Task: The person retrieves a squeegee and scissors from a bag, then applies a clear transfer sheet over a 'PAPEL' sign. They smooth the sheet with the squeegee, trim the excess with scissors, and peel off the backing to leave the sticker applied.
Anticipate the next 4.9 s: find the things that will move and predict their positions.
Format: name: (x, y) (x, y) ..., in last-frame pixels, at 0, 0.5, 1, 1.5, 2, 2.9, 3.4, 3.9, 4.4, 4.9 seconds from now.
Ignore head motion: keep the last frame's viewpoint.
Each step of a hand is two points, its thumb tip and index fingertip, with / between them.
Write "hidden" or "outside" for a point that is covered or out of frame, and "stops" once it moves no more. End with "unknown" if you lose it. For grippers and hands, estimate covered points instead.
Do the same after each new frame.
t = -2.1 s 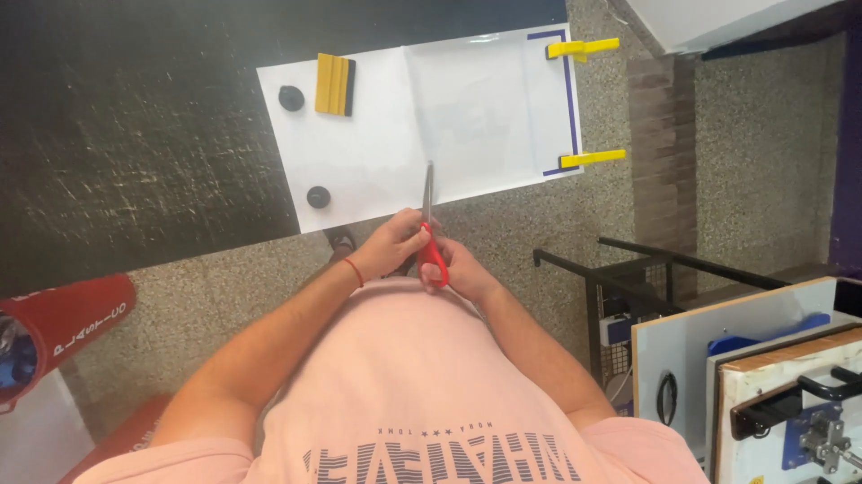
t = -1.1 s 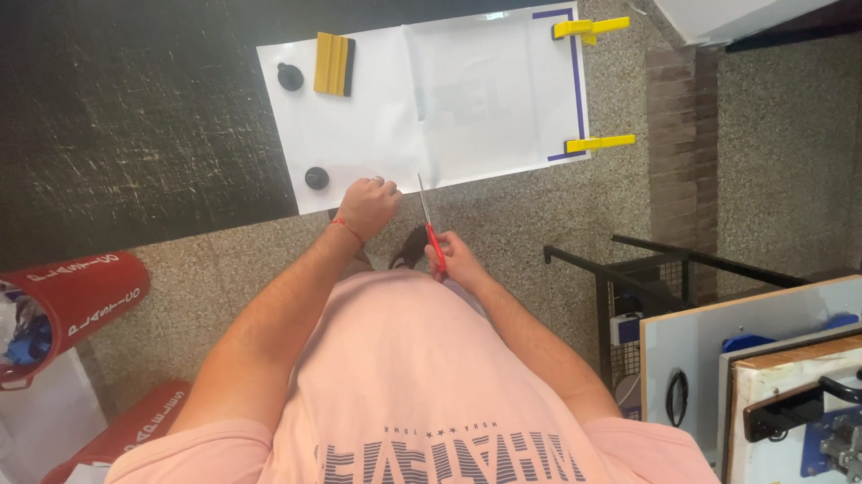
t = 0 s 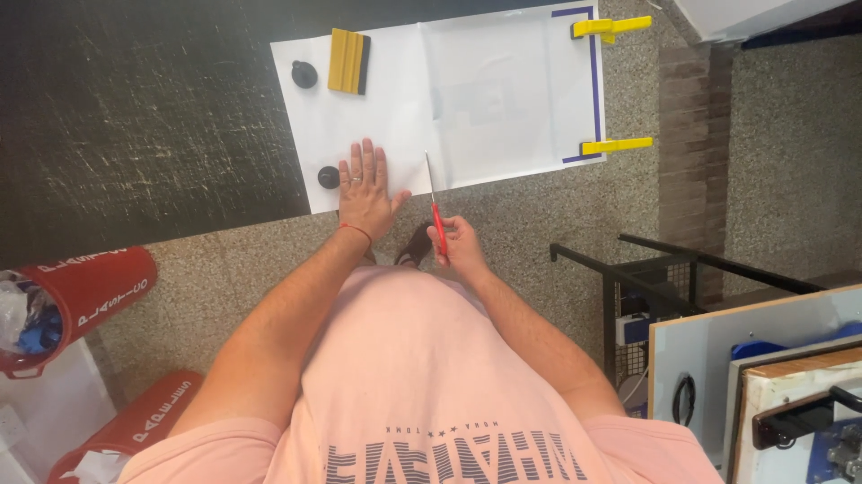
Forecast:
red-handled scissors: (436, 211) (432, 183) (426, 153) (425, 128) (419, 103) outside stops
left hand: (412, 191)/(380, 150) (411, 191)/(381, 151) (411, 195)/(386, 154) (420, 224)/(430, 192) (418, 205)/(438, 187) (414, 212)/(435, 183) (415, 199)/(423, 189) (348, 170)/(327, 185) (214, 122)/(208, 148) (318, 72)/(285, 54)
right hand: (426, 228)/(437, 225) (417, 197)/(432, 196) (409, 168)/(425, 169) (407, 140)/(423, 144) (401, 112)/(417, 117) outside (429, 149)/(417, 113) (432, 141)/(423, 123) (428, 124)/(426, 130) (423, 120)/(424, 129)

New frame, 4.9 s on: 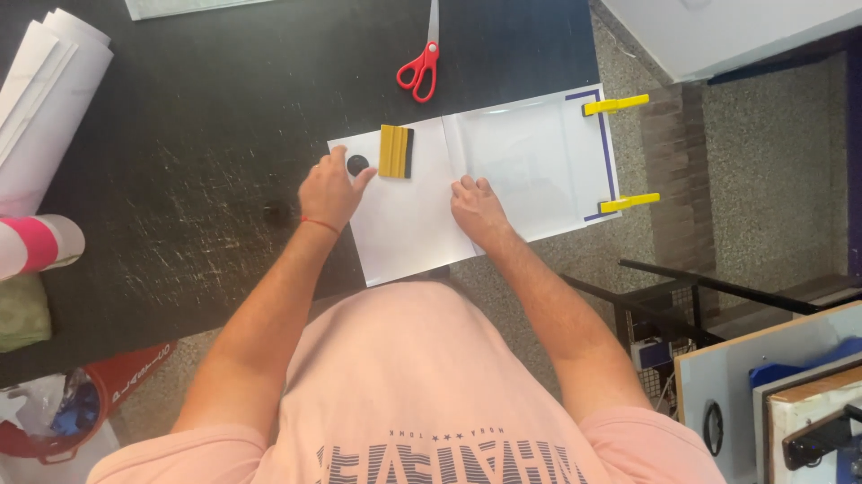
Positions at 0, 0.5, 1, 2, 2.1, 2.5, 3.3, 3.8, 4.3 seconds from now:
yellow squeegee: (396, 152) (396, 152) (396, 148) (219, 244) stops
white backing paper sheet: (403, 202) (403, 202) (403, 202) (400, 202) (397, 200) (401, 208) (673, 145) (587, 164) (578, 166)
left hand: (373, 170)/(341, 155) (320, 100)/(314, 118) (422, 170)/(385, 137) (415, 266)/(410, 257) (397, 264)/(398, 260) (477, 286)/(472, 267) (576, 233)/(557, 154) (559, 205)/(540, 201) (552, 205)/(533, 202)
right hand: (461, 200)/(463, 207) (462, 203)/(464, 210) (462, 205)/(464, 211) (466, 217)/(459, 206) (470, 214)/(451, 203) (456, 209)/(444, 210) (724, 163)/(746, 128) (624, 159)/(625, 142) (614, 161)/(612, 147)

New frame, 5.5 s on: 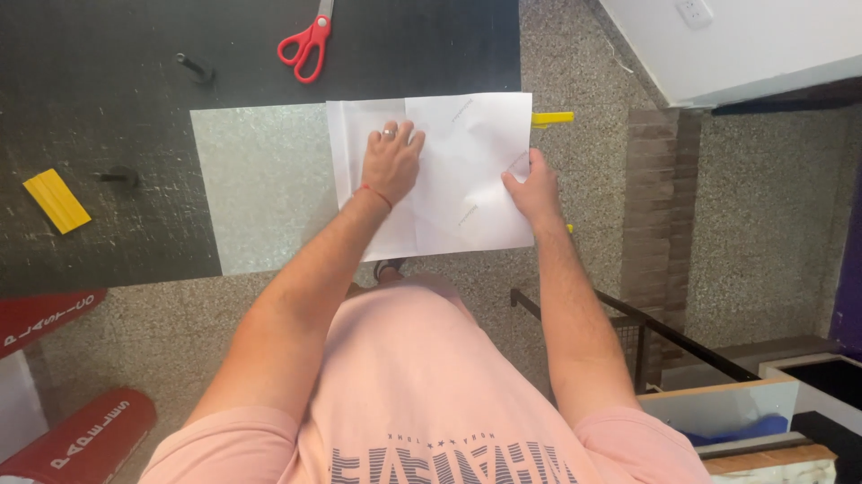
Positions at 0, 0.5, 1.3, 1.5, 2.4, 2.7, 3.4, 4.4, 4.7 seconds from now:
white backing paper sheet: (469, 173) (467, 173) (461, 175) (457, 176) (447, 179) (447, 183) (378, 184) (148, 172) (121, 146)
PAPEL sign sticker: (368, 175) (368, 175) (368, 175) (368, 175) (350, 190) (346, 192) (327, 202) (168, 220) (219, 194)
left hand: (412, 152)/(416, 144) (421, 248)/(423, 214) (342, 226)/(331, 162) (341, 227)/(332, 162) (338, 227)/(330, 163) (338, 226)/(331, 163) (335, 227)/(329, 164) (285, 191)/(279, 177) (113, 149)/(150, 172)
right hand: (503, 175)/(521, 154) (499, 175)/(524, 152) (488, 184)/(494, 179) (483, 186)/(488, 180) (478, 187)/(480, 179) (475, 178)/(477, 171) (385, 170)/(388, 164) (160, 217)/(150, 195) (93, 214)/(90, 190)

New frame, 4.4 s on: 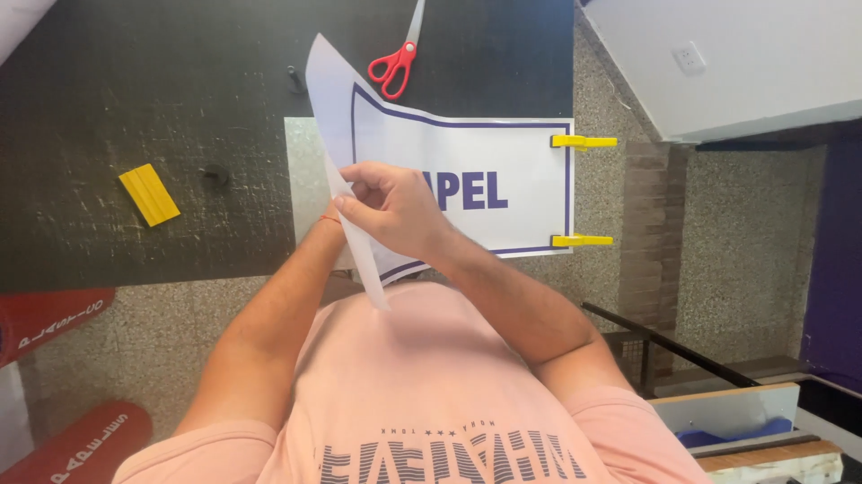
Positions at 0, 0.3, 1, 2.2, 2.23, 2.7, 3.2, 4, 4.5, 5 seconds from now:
yellow squeegee: (148, 195) (148, 195) (148, 195) (196, 163) (256, 151) (474, 187) (443, 189) (426, 207) (417, 154) (418, 101)
white backing paper sheet: (337, 161) (276, 141) (230, 137) (281, 208) (282, 192) (262, 187) stops
PAPEL sign sticker: (461, 188) (438, 186) (410, 181) (442, 186) stops
left hand: (369, 194)/(363, 181) (253, 145)/(275, 168) (223, 173)/(234, 181) (264, 174)/(266, 177) (262, 175)/(264, 177) (246, 178)/(248, 180) stops
right hand: (342, 201)/(332, 182) (270, 197)/(264, 177) (161, 196)/(141, 170) (176, 177)/(182, 161) (240, 158)/(241, 144) (462, 186)/(477, 175) (439, 192)/(453, 188) (436, 209)/(421, 201) (424, 165)/(409, 148) (429, 106)/(420, 98)

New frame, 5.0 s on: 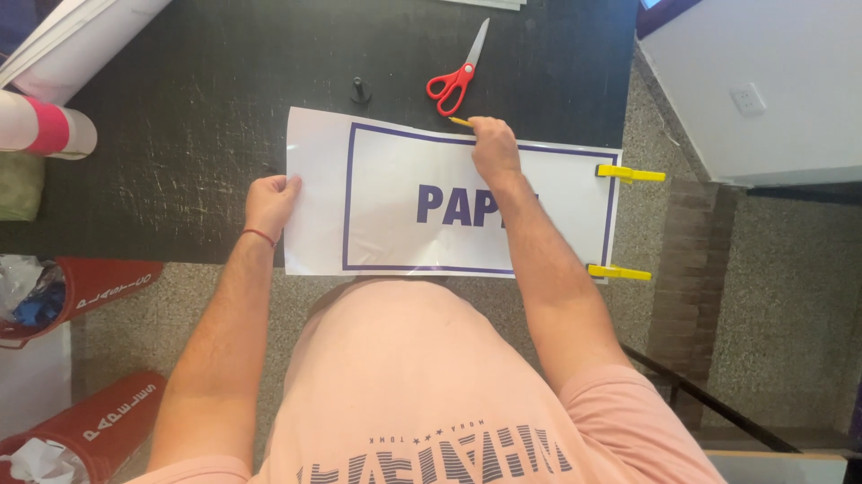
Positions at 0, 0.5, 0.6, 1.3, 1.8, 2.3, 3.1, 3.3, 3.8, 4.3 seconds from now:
yellow squeegee: (467, 124) (462, 184) (457, 206) (470, 208) (451, 174) (426, 265) (436, 192) (432, 166) (450, 115) (429, 166)
right hand: (478, 129)/(470, 121) (458, 184)/(478, 183) (458, 207)/(474, 204) (472, 215)/(481, 201) (448, 180)/(465, 171) (426, 276)/(438, 262) (445, 202)/(428, 189) (436, 178)/(424, 162) (457, 124)/(452, 116) (421, 164)/(441, 165)

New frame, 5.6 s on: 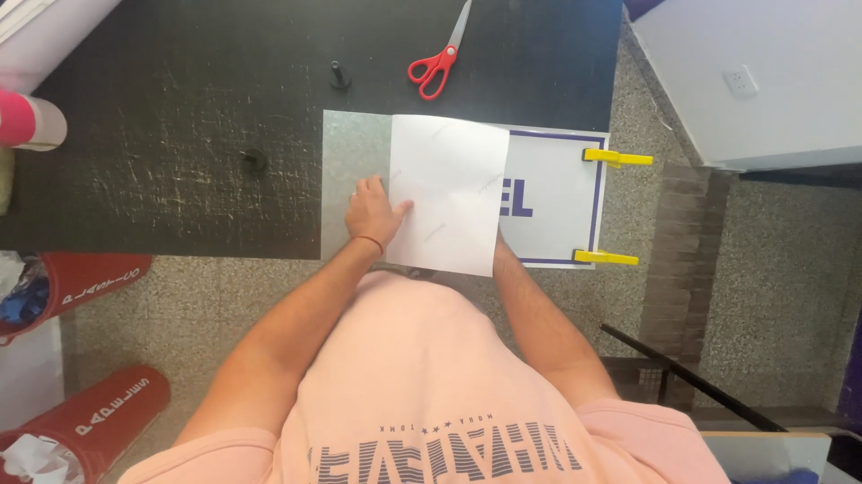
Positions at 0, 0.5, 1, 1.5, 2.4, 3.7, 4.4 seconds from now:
yellow squeegee: hidden hidden (487, 219) (436, 205) (393, 128) (389, 233) (361, 128)
white backing paper sheet: (444, 195) (445, 192) (399, 185) (343, 185) (330, 182) (290, 184) (278, 183)
left hand: (410, 203)/(379, 185) (395, 193)/(384, 194) (349, 192)/(341, 193) (293, 193)/(285, 193) (283, 195)/(276, 195) (235, 188)/(228, 187) (230, 188)/(222, 188)
right hand: (452, 213)/(457, 213) (479, 218)/(490, 212) (484, 216)/(490, 216) (449, 208)/(433, 198) (405, 134)/(389, 119) (394, 239)/(384, 229) (374, 135)/(357, 120)

